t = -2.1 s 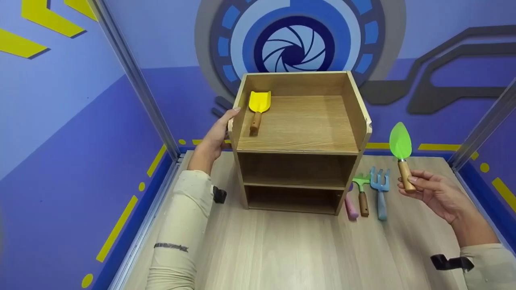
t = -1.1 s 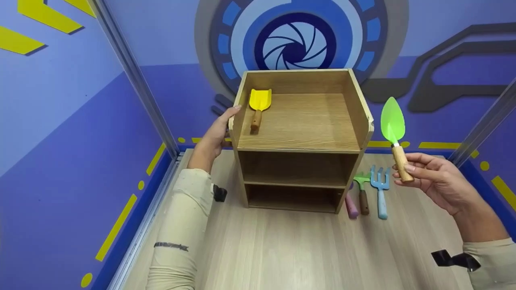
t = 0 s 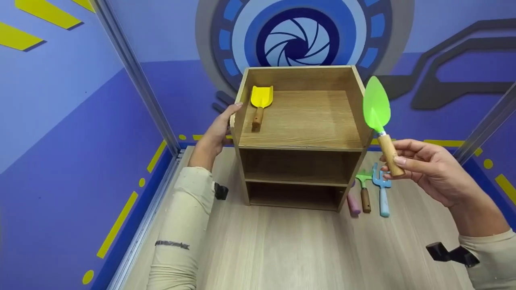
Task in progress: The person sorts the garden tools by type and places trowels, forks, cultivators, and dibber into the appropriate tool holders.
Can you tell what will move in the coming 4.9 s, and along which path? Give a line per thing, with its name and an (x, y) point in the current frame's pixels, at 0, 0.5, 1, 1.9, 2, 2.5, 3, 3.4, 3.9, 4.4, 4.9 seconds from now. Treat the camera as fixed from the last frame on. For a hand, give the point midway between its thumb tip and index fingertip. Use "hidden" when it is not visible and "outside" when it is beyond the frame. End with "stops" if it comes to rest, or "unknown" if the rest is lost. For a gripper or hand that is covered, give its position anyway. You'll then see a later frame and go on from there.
green trowel with wooden handle: (381, 130) (352, 134) (326, 135) (296, 129) (294, 128) (292, 126) (290, 119) (289, 115) (288, 110) stops
right hand: (391, 157) (364, 161) (338, 160) (305, 145) (303, 144) (297, 138) (294, 131) (293, 126) (290, 120) stops

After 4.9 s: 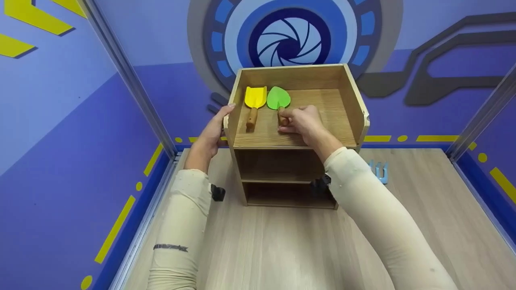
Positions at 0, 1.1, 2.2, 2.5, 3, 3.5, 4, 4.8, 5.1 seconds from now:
right hand: (284, 117) (285, 117) (285, 117) (286, 116) (288, 115) (291, 123) (320, 151) (369, 171) (379, 177)

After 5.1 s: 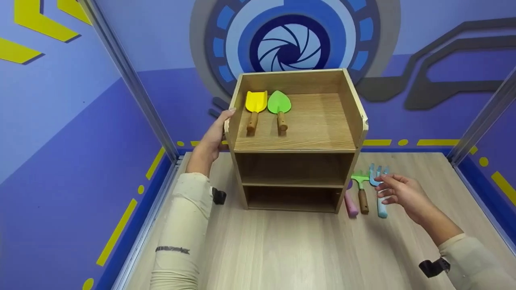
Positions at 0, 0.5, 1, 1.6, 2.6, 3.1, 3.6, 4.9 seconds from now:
light blue garden fork: (380, 191) (380, 191) (380, 191) (374, 190) (377, 193) (379, 196) (375, 196) (379, 178)
right hand: (379, 180) (393, 197) (389, 205) (377, 205) (381, 206) (382, 207) (383, 210) (387, 191)

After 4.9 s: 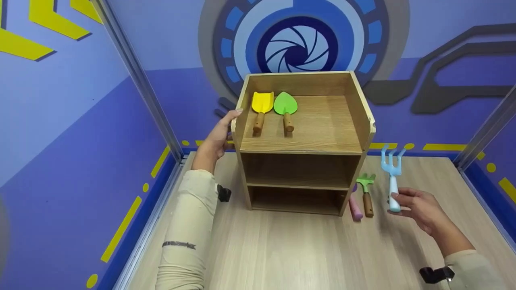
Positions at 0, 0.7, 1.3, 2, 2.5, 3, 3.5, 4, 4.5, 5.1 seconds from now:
light blue garden fork: (393, 179) (401, 148) (394, 129) (368, 124) (334, 135) (322, 131) (323, 123) (324, 119) (323, 115) (321, 111)
right hand: (393, 195) (402, 172) (397, 155) (372, 151) (340, 157) (327, 152) (324, 140) (324, 134) (323, 129) (323, 123)

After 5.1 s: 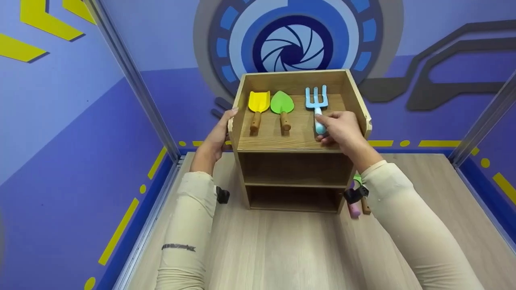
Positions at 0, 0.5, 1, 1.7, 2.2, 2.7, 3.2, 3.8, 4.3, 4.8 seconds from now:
right hand: (319, 122) (320, 121) (320, 123) (320, 123) (323, 121) (324, 120) (324, 123) (347, 143) (388, 153) (384, 166)

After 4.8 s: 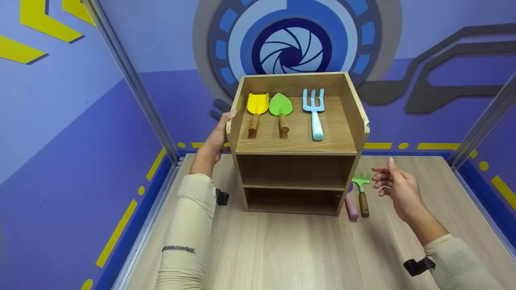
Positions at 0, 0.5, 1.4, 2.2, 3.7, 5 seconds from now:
green rake with wooden handle: (363, 195) (363, 195) (363, 195) (361, 194) (362, 199) (372, 184)
right hand: (382, 169) (384, 179) (371, 198) (367, 203) (364, 209) (374, 195)

